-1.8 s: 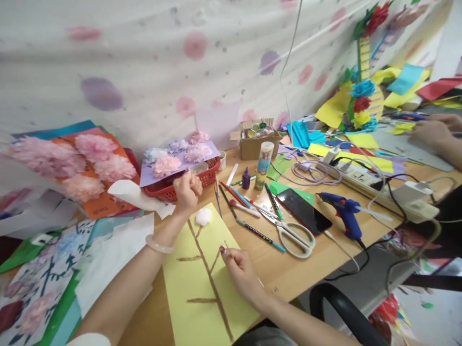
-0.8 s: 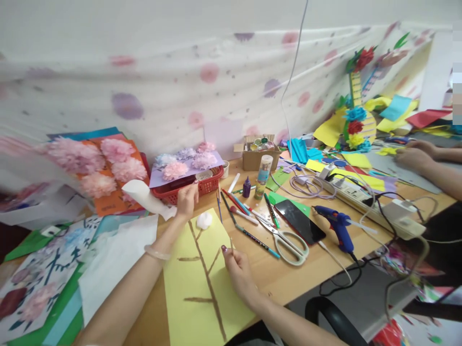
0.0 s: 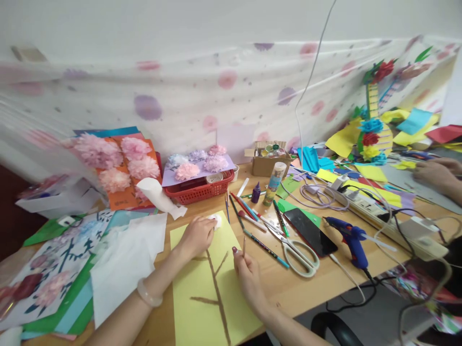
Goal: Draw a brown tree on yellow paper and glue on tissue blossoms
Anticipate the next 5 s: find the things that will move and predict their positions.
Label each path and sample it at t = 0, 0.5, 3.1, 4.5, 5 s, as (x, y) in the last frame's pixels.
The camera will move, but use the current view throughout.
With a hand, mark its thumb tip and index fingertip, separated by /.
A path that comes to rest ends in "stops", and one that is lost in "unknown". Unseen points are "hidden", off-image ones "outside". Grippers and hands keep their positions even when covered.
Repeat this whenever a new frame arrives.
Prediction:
thin wooden stick: (244, 246) (244, 240) (233, 242) (245, 256) (245, 256)
white tissue sheet: (119, 272) (119, 272) hidden (180, 295) (180, 301)
white tissue sheet: hidden hidden hidden (124, 258) (148, 285)
right hand: (237, 248)/(243, 268) (241, 247)/(239, 265) (233, 254)/(238, 260) (213, 272)/(204, 275) (226, 286)/(236, 255)

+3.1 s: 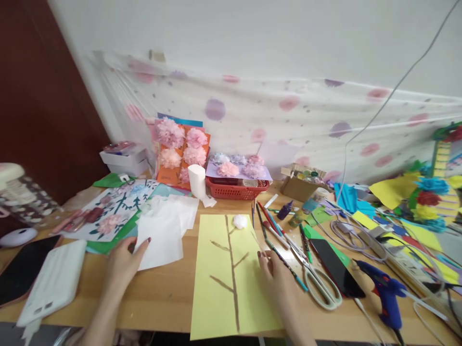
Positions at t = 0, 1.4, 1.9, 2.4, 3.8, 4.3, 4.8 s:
thin wooden stick: (258, 245) (266, 262) stops
white tissue sheet: hidden (228, 259) (228, 265) (222, 271) (223, 271) (228, 274) (225, 274)
white tissue sheet: hidden (164, 222) (185, 250) (173, 234) (175, 238) stops
right hand: (258, 255)/(258, 264) (240, 262)/(228, 262) (251, 278)/(260, 257) (246, 262)/(251, 258) (226, 288)/(223, 271) (239, 274)/(237, 262) (236, 262)/(236, 263)

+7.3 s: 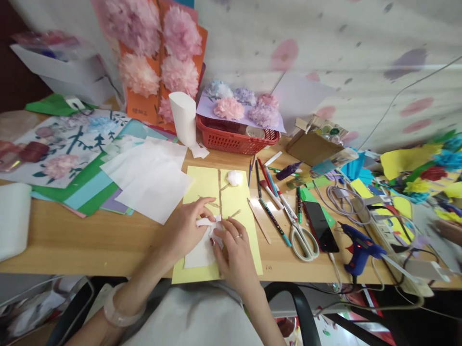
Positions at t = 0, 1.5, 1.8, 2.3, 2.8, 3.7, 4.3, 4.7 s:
white tissue sheet: (203, 244) (203, 250) (199, 247) (196, 245) (202, 239) (201, 243) (211, 240) (211, 239)
left hand: (204, 220)/(215, 201) (193, 229)/(215, 221) (186, 226)/(205, 216) (183, 222)/(195, 226) (205, 233)/(211, 222) (201, 221)/(210, 220) (202, 238)/(209, 244) (199, 242)/(207, 246)
right hand: (218, 243)/(213, 235) (218, 241)/(210, 229) (213, 247)/(207, 234) (207, 251)/(206, 231) (205, 253)/(204, 233) (207, 251)/(205, 229) (213, 245)/(212, 228) (211, 248)/(211, 230)

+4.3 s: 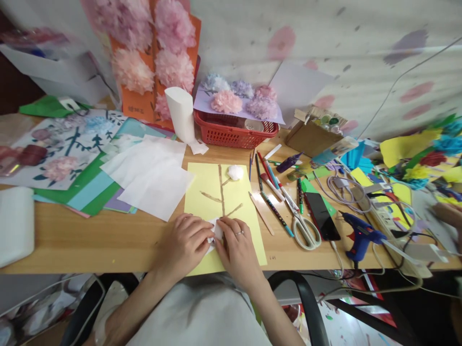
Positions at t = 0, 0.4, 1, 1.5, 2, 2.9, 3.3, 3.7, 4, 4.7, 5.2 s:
white tissue sheet: (215, 234) (215, 233) (207, 232) (212, 234) (202, 234) (206, 237) (214, 240) (205, 238) stops
left hand: (206, 233)/(213, 238) (203, 237)/(212, 240) (197, 222)/(194, 224) (205, 231)/(210, 237) (193, 231)/(204, 229) (203, 231)/(204, 220) (202, 243)/(213, 233) (194, 240)/(204, 230) (195, 230)/(201, 229) (200, 237)/(209, 237) (196, 240)/(204, 240)
right hand: (217, 239)/(216, 223) (216, 242)/(215, 224) (208, 255)/(210, 233) (213, 252)/(209, 234) (215, 249)/(207, 232) (209, 259)/(203, 239) (214, 250)/(213, 238) (212, 251)/(209, 232) (209, 253)/(207, 238) stops

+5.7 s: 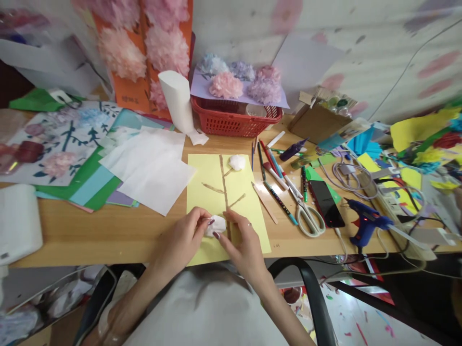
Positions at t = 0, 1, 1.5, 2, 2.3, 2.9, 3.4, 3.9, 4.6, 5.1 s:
white tissue sheet: (216, 226) (281, 225) hidden hidden hidden hidden hidden hidden hidden hidden
white tissue sheet: (158, 183) (208, 213) (209, 231) (220, 229) (224, 227) (224, 235) (213, 237) (223, 235) (216, 247) (228, 237)
left hand: (208, 219)/(209, 222) (187, 208)/(190, 211) (204, 210)/(198, 214) (205, 227)/(220, 224) (212, 237)/(221, 226) (211, 239)/(221, 230) (209, 237)/(216, 232) (213, 241)/(220, 227) (209, 237)/(218, 217) (218, 238)/(223, 235)
right hand: (219, 234)/(225, 213) (278, 225)/(284, 229) (219, 230)/(209, 229) (216, 251)/(208, 234) (228, 248)/(216, 238) (234, 212)/(235, 214) (217, 231)/(215, 209) (231, 225)/(235, 224) (218, 248)/(215, 231) (236, 220)/(237, 223)

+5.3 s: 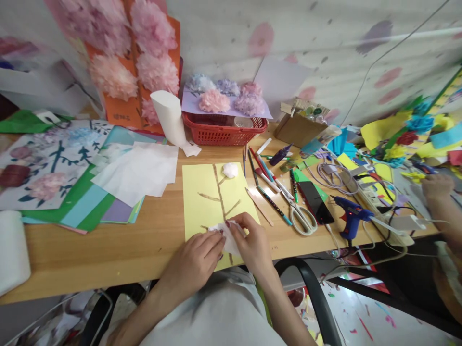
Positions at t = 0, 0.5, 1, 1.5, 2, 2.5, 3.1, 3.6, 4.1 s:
white tissue sheet: (227, 238) (225, 236) (218, 230) (228, 233) (231, 236) (224, 240) (230, 237) (229, 233) (228, 231)
left hand: (219, 253)/(227, 241) (214, 251)/(228, 237) (216, 248)/(226, 243) (218, 243)/(224, 228) (223, 252)/(230, 236) (222, 248)/(224, 234) (223, 248)/(227, 241) (225, 247)/(230, 244) (225, 245)/(230, 246)
right hand: (231, 223)/(229, 227) (232, 231)/(229, 225) (225, 232)/(220, 224) (235, 236)/(238, 233) (238, 221)/(239, 225) (226, 255)/(225, 230) (241, 241)/(241, 238) (237, 245)/(239, 236) (237, 239)/(232, 240)

